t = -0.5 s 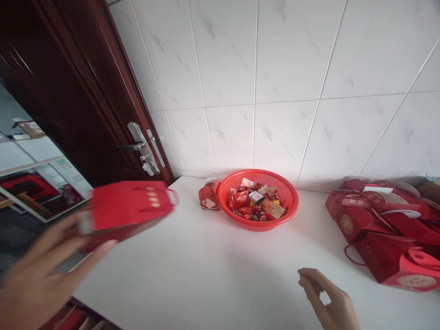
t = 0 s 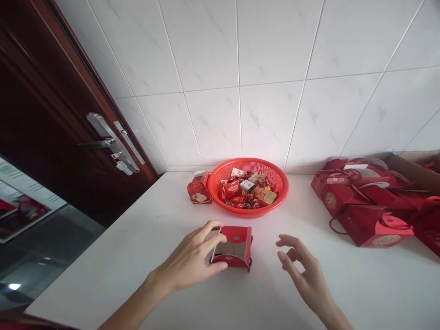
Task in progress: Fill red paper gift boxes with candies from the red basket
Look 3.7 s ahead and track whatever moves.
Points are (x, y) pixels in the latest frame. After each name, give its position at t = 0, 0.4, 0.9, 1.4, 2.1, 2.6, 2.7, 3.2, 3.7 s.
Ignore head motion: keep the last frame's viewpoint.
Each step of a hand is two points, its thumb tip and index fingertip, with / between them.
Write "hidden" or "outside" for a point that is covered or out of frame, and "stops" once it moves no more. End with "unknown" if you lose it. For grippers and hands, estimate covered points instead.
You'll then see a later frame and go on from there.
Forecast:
left hand: (221, 259)/(223, 248) (232, 237)/(227, 255) (236, 248)/(232, 267) (238, 253)/(242, 216) (236, 231)/(242, 220) (232, 217)/(237, 213) (234, 204)/(237, 201) (254, 184)/(254, 174) (256, 185)/(254, 176)
right hand: (281, 251)/(279, 241) (257, 242)/(257, 229) (243, 256)/(242, 242) (246, 257)/(249, 236) (264, 175)/(263, 173) (255, 171)/(256, 172) (254, 167)/(259, 171) (253, 170)/(255, 177) (256, 173)/(254, 176)

